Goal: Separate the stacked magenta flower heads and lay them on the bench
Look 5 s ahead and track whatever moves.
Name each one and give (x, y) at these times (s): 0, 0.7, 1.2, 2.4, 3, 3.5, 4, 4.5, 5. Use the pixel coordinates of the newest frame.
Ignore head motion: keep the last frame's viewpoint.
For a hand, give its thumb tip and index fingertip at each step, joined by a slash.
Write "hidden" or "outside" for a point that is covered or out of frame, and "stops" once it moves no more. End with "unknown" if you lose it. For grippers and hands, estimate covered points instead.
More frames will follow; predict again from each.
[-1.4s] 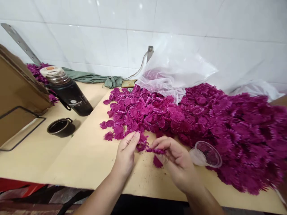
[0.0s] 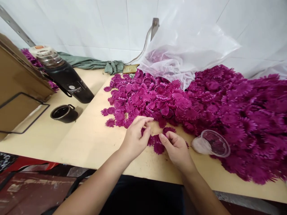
stack of magenta flower heads: (159, 146) (162, 156) (162, 156) (162, 156) (162, 156) (162, 156) (162, 156) hidden hidden
magenta flower head: (151, 141) (151, 141) (151, 141) (158, 144) (150, 138) (156, 132) (129, 130) (132, 130) hidden
magenta flower head: hidden (146, 128) (144, 130) (140, 132) stops
magenta flower head: hidden hidden hidden hidden (145, 155) (145, 155) (145, 155) (147, 148) (147, 138)
left hand: (151, 128)/(155, 122) (146, 121)/(146, 127) (149, 123)/(148, 131) (158, 143)/(158, 152) (160, 136)/(154, 144) (153, 135)/(150, 142) (129, 133)/(130, 142) (135, 133)/(133, 138) (150, 140)/(145, 152)
right hand: (159, 133)/(168, 145) (152, 136)/(156, 140) (182, 154)/(182, 142) (197, 151)/(195, 140) (152, 138)/(152, 135) (159, 123)/(157, 125) (155, 129)/(152, 125) (150, 146)/(143, 148) (147, 140)/(146, 134)

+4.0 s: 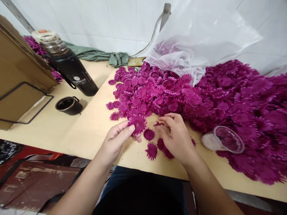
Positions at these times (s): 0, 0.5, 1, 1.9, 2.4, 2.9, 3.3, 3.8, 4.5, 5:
magenta flower head: (152, 150) (153, 144) (156, 133) (160, 132) (160, 135) (157, 130) (144, 130) (155, 132) (149, 133) (161, 136)
left hand: (139, 127)/(139, 137) (144, 128)/(141, 133) (159, 136)/(153, 147) (159, 131)/(161, 134) (165, 132)/(153, 137) (158, 133)/(153, 137) (145, 130)/(143, 130) (163, 131)/(154, 137) (150, 134)/(148, 133) (164, 135)/(159, 134)
right hand: (163, 124)/(160, 121) (156, 142)/(149, 143) (156, 135)/(153, 130) (164, 126)/(160, 127) (158, 136)/(159, 136) (164, 129)/(162, 131) (171, 122)/(167, 118) (157, 136)/(157, 136) (171, 124)/(169, 121) (159, 138)/(159, 133)

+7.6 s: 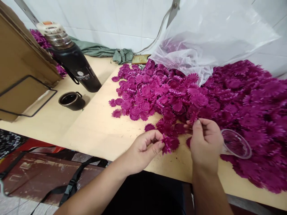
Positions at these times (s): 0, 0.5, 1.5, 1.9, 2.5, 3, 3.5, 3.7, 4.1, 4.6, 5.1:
stack of magenta flower heads: (172, 143) (172, 143) (172, 143) (172, 143) (172, 143) (172, 143) (172, 143) (172, 143) (172, 143) (173, 135) (169, 132)
magenta flower head: (149, 128) hidden hidden hidden hidden (147, 126) (156, 133) (160, 134) (165, 139) hidden hidden
magenta flower head: (167, 143) (171, 128) (188, 122) (170, 128) hidden hidden hidden hidden hidden hidden hidden
left hand: (168, 139)/(163, 143) (170, 131)/(169, 128) (171, 124)/(165, 133) (170, 129)/(165, 133) (152, 122)/(157, 120) (146, 122)/(147, 126) (155, 126)/(153, 133) (159, 129)/(159, 131) (164, 133)/(167, 133) (170, 133)/(168, 134) (165, 133)/(163, 135)
right hand: (189, 122)/(188, 123) (173, 131)/(176, 130) (186, 124)/(187, 126) (174, 130)/(174, 132) (165, 135)/(159, 130) (173, 135)/(168, 129) (210, 148)/(216, 153) unknown

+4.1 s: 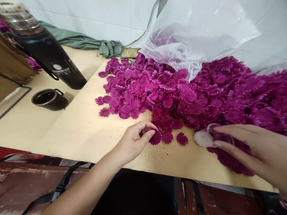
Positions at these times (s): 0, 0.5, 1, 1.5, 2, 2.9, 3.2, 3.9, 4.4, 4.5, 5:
stack of magenta flower heads: (167, 137) (163, 132) (161, 130) (159, 129) (157, 129) (163, 133) (166, 134) (165, 133) (160, 148) (163, 145) (164, 140)
left hand: (155, 131)/(157, 131) (160, 131)/(158, 132) (156, 131)/(153, 133) (160, 136)/(160, 127) (153, 121)/(152, 124) (171, 139)/(169, 131) (164, 134)/(169, 132) (160, 133)/(163, 136) (141, 108)/(140, 107) (144, 114)/(146, 109) (173, 149)/(172, 139)
right hand: (218, 144)/(211, 136) (160, 136)/(157, 133) (158, 131)/(156, 131) (158, 123)/(159, 136) (152, 133)/(151, 135) (168, 129)/(170, 143) (168, 130)/(166, 143) (162, 135)/(161, 143) (161, 150)/(157, 152) (162, 148)/(158, 146) (167, 141)/(172, 155)

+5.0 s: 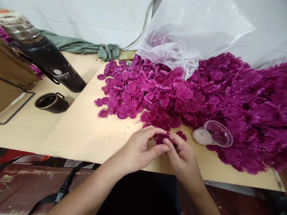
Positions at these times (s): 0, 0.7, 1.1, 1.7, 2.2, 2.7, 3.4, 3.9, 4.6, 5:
stack of magenta flower heads: (162, 139) (157, 141) (161, 138) (155, 155) (179, 163) (181, 166) (164, 143) (159, 138) (156, 155) (167, 145)
magenta flower head: (181, 137) (181, 137) (181, 137) (181, 137) (181, 125) (181, 115) hidden hidden hidden hidden
left hand: (169, 146)/(168, 137) (155, 133)/(163, 133) (158, 137)/(159, 139) (143, 114)/(144, 110) (182, 140)/(181, 139) (179, 116)/(179, 114) (163, 144)/(167, 139) (161, 141)/(164, 134) (131, 99)/(130, 104) (157, 125)/(161, 123)
right hand: (163, 139)/(168, 153) (160, 137)/(159, 147) (162, 135)/(159, 144) (154, 156)/(149, 157) (178, 159)/(176, 168) (181, 159)/(174, 164) (166, 134)/(162, 145) (159, 136)/(159, 142) (157, 149)/(156, 154) (168, 142)/(165, 151)

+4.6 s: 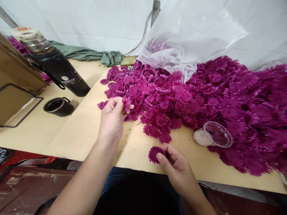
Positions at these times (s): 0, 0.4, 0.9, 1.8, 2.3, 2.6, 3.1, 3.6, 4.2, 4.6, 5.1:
stack of magenta flower heads: (157, 155) (168, 145) (164, 142) (156, 152) (164, 142) (165, 143) (165, 140) (166, 141) (166, 142) (162, 147) (167, 144)
left hand: (132, 101)/(131, 106) (157, 126)/(161, 124) (162, 134)/(165, 137) (150, 115)/(151, 111) (166, 147)/(168, 140) (163, 141)/(165, 142) (160, 135)/(162, 139) (150, 118)/(154, 113) (166, 141)/(167, 142) (149, 115)/(150, 120) (162, 132)/(168, 132)
right hand: (158, 149)/(157, 154) (168, 142)/(166, 151) (167, 138)/(162, 146) (158, 152)/(156, 152) (165, 140)/(163, 149) (167, 138)/(164, 148) (162, 143)/(161, 145) (166, 143)/(162, 140) (170, 139)/(166, 148) (165, 147)/(163, 152) (168, 144)/(165, 144)

